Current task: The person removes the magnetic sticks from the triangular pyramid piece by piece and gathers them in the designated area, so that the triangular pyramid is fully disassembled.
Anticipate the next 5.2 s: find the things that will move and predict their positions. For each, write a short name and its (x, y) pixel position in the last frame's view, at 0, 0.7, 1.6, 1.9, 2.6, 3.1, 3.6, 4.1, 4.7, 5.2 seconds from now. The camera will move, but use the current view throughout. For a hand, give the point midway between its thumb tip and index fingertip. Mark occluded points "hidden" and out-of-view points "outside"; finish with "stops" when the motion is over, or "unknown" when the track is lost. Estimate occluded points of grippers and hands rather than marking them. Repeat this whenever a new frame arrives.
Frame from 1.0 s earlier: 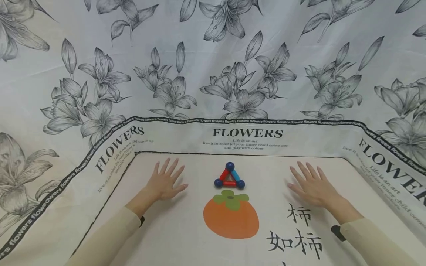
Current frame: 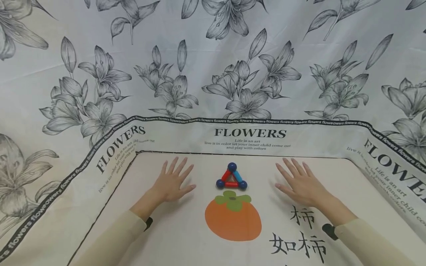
dark blue magnetic ball: (232, 167) (232, 167) (232, 167) (232, 167) (232, 167) (232, 166) (232, 167) (227, 164) (221, 164) (212, 166)
light blue magnetic stick: (238, 177) (238, 177) (238, 177) (238, 177) (237, 175) (237, 174) (237, 175) (243, 175) (251, 181) (251, 182)
red magnetic stick: (226, 176) (226, 176) (226, 176) (226, 176) (226, 176) (225, 177) (225, 177) (223, 176) (220, 176) (216, 177)
right hand: (282, 174) (271, 173) (257, 173) (252, 174) (243, 176) (242, 176) (242, 177) (247, 178) (254, 183) (253, 184)

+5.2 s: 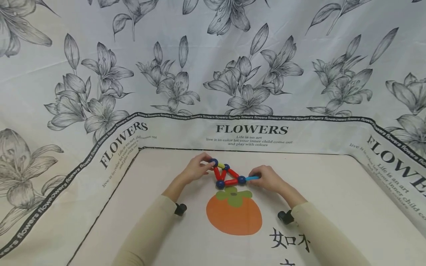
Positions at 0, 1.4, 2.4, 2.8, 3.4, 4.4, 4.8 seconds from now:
dark blue magnetic ball: (214, 163) (207, 181) stops
dark blue magnetic ball: (220, 185) (226, 191) stops
light blue magnetic stick: (252, 178) (256, 182) hidden hidden (260, 184) stops
yellow-green magnetic stick: (221, 166) (216, 177) stops
red magnetic stick: (217, 174) (217, 186) stops
left hand: (221, 162) (214, 182) stops
right hand: (254, 180) (258, 183) (240, 173) (232, 172) (223, 176) stops

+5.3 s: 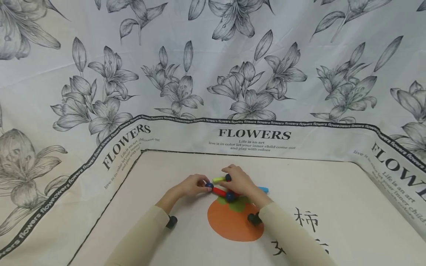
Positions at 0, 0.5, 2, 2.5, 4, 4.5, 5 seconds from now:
dark blue magnetic ball: (209, 186) (209, 186) (209, 185) (208, 184) (224, 164) stops
left hand: (217, 187) (218, 186) (217, 187) (216, 185) (230, 165) (224, 168) (221, 180)
right hand: (227, 177) (230, 182) (225, 194) (227, 195) (235, 198) (236, 196) (239, 184)

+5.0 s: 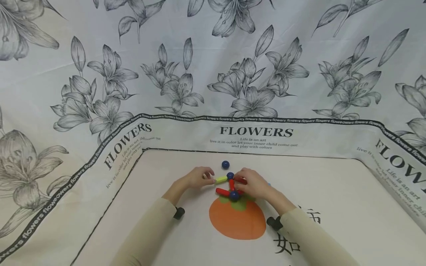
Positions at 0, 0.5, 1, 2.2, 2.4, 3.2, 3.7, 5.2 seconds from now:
yellow-green magnetic stick: (221, 180) (221, 179) (221, 179) (219, 178) (214, 176) (186, 171) (183, 172) (183, 173)
left hand: (222, 179) (226, 182) (226, 181) (223, 181) (218, 179) (192, 173) (189, 174) (219, 188)
right hand: (241, 183) (237, 176) (236, 175) (236, 176) (236, 175) (236, 176) (236, 175) (240, 192)

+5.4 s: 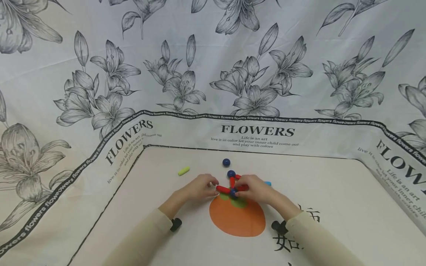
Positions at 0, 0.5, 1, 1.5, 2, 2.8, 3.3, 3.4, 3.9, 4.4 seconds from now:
red magnetic stick: (223, 189) (223, 189) (224, 190) (222, 189) (205, 185) (176, 180) stops
left hand: (225, 189) (228, 190) (227, 192) (227, 192) (210, 189) (182, 182) (180, 182) (180, 182) (182, 180) (209, 186)

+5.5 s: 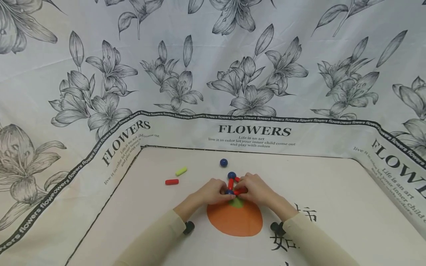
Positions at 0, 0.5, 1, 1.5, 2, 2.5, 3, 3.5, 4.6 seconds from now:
dark blue magnetic ball: (229, 193) (228, 192) (221, 191) (219, 190) (218, 190) (219, 189) (219, 189) (219, 192) (213, 168)
left hand: (238, 196) (237, 195) (230, 192) (227, 190) (227, 190) (227, 190) (228, 190) (228, 192) (221, 169)
right hand: (242, 194) (243, 194) (245, 195) (244, 195) (235, 185) (230, 184) stops

